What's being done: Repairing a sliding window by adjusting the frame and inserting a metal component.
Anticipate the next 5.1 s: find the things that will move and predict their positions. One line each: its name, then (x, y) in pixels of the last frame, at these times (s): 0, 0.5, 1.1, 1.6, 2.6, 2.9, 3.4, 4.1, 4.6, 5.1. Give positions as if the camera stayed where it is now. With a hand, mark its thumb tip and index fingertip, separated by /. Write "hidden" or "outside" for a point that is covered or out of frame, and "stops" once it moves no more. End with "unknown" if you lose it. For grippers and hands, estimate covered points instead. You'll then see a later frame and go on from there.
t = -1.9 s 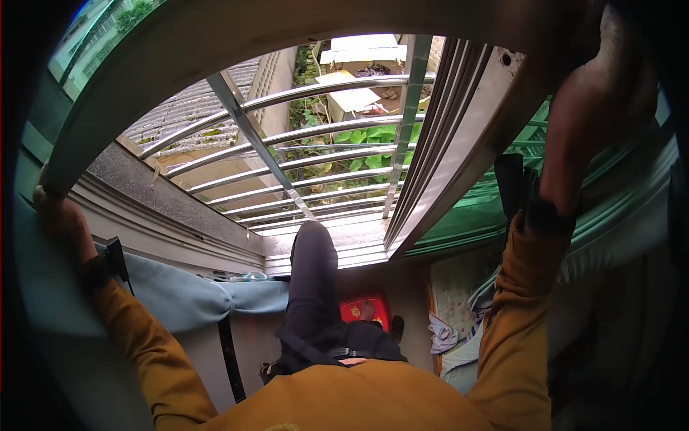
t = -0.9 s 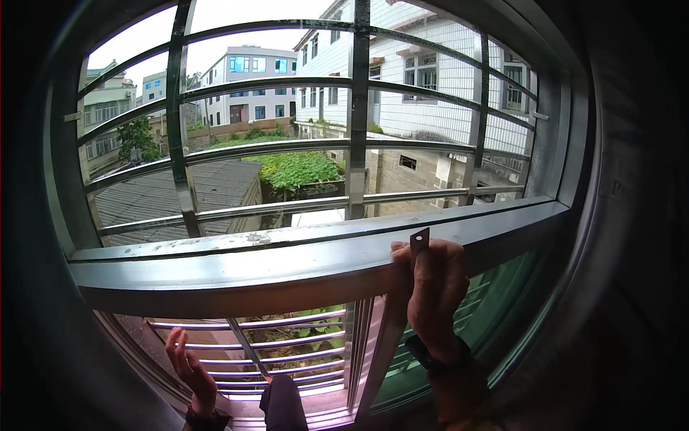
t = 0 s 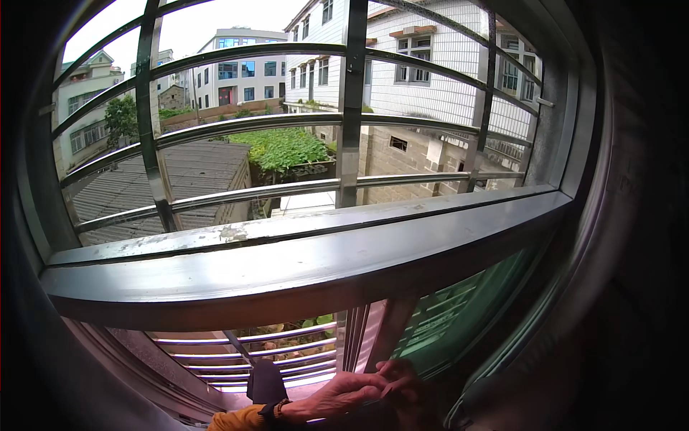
metal utility knife blade: hidden hidden hidden (258, 160) (396, 145) (447, 159) (495, 167) (478, 152) (328, 154) (293, 135)
left hand: (375, 391)/(387, 389) (348, 391)/(355, 388) (257, 247)/(262, 246) (244, 158)/(254, 152) (385, 144)/(394, 143) (443, 161)/(450, 160) (493, 168)/(493, 169) (474, 149)/(477, 152) (315, 153)/(326, 152) (282, 137)/(296, 133)
right hand: (378, 400)/(381, 391) (434, 362)/(431, 352) (411, 264)/(416, 243) (416, 256)/(417, 239) (420, 257)/(416, 242) (420, 260)/(414, 242) (407, 262)/(404, 241) (411, 254)/(407, 237) (421, 254)/(411, 240) (423, 256)/(415, 241)

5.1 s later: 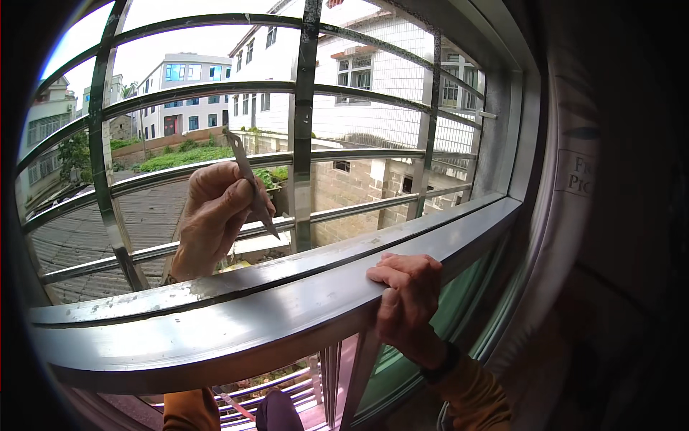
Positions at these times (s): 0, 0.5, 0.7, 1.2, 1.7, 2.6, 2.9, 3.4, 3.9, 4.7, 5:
metal utility knife blade: (251, 183) (394, 132) (428, 129) (328, 156) (365, 118) (259, 103) (383, 110) (353, 153) (415, 137) (389, 161) (389, 143)
left hand: (241, 186)/(254, 181) (390, 135)/(394, 133) (426, 130)/(427, 127) (321, 159)/(330, 153) (357, 121)/(365, 120) (244, 107)/(264, 102) (381, 111)/(391, 111) (348, 155)/(360, 151) (409, 138)/(413, 138) (384, 165)/(385, 159) (390, 150)/(387, 146)

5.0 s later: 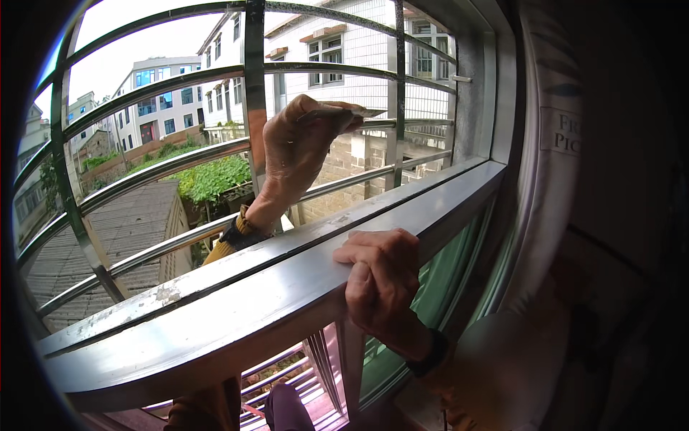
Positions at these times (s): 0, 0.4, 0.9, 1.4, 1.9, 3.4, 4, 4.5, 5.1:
metal utility knife blade: (347, 112) (331, 110) (341, 120) (353, 143) (337, 134) (370, 127) (359, 123) (358, 128) (372, 125)
left hand: (349, 119)/(345, 115) (335, 122)/(328, 116) (340, 118)/(339, 114) (356, 146)/(361, 141) (324, 117)/(338, 130) (369, 106)/(380, 122) (359, 103)/(370, 122) (354, 107)/(364, 122) (370, 103)/(378, 122)

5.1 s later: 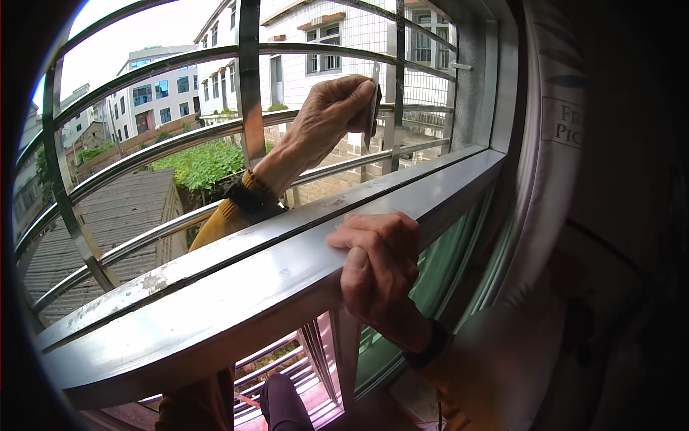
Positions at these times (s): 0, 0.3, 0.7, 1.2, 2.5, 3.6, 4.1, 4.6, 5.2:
metal utility knife blade: (372, 106) (335, 94) (322, 94) (340, 99) (377, 139) (350, 142) (363, 119) (370, 115) (362, 61)
left hand: (371, 83)/(379, 103) (335, 71)/(350, 90) (319, 74)/(337, 84) (342, 75)/(349, 97) (372, 124)/(377, 141) (353, 149)/(355, 144) (366, 129)/(369, 125) (363, 129)/(367, 121) (362, 69)/(365, 64)

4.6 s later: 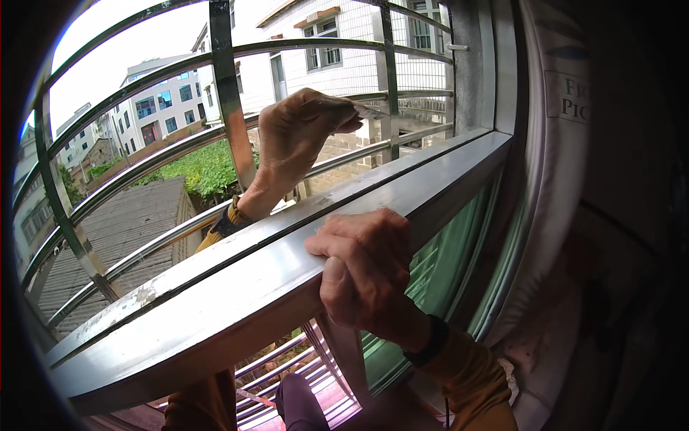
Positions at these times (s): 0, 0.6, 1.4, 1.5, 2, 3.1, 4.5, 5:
metal utility knife blade: (350, 106) (332, 50) (299, 57) (277, 73) outside hidden (259, 412) hidden
left hand: (344, 121)/(347, 112) (333, 58)/(335, 52) (287, 60)/(293, 53) (268, 78)/(276, 70) outside (180, 349)/(176, 322) outside/(236, 427) (61, 320)/(58, 311)
right hand: (336, 254)/(322, 243) (336, 258)/(322, 246) (344, 253)/(328, 247) (343, 252)/(326, 248) (346, 250)/(334, 244) (345, 247)/(333, 241) (273, 401)/(270, 410) (235, 317)/(228, 320)

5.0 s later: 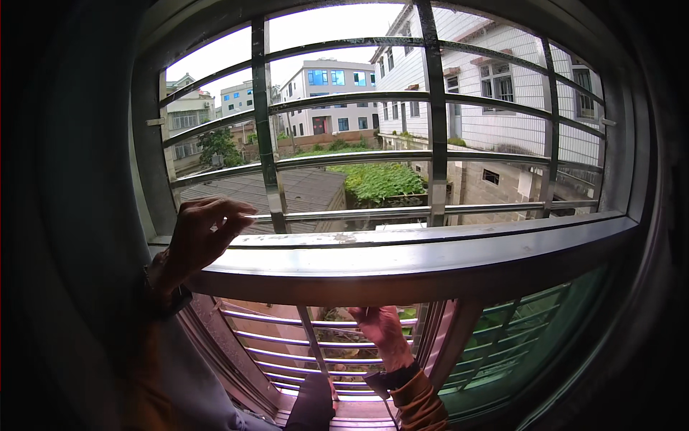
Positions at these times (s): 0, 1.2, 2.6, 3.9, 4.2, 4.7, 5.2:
metal utility knife blade: hidden (378, 138) (375, 57) (411, 65) (461, 73) (422, 65) (400, 66)
left hand: (246, 221)/(246, 215) (273, 308)/(253, 269) (289, 312)/(252, 272) (288, 312)/(251, 275) (287, 312)/(248, 277) stops
right hand: (375, 295)/(367, 295) (383, 140)/(375, 133) (381, 68)/(354, 54) (425, 75)/(405, 54) (461, 85)/(443, 61) (424, 77)/(402, 54) (404, 81)/(384, 57)

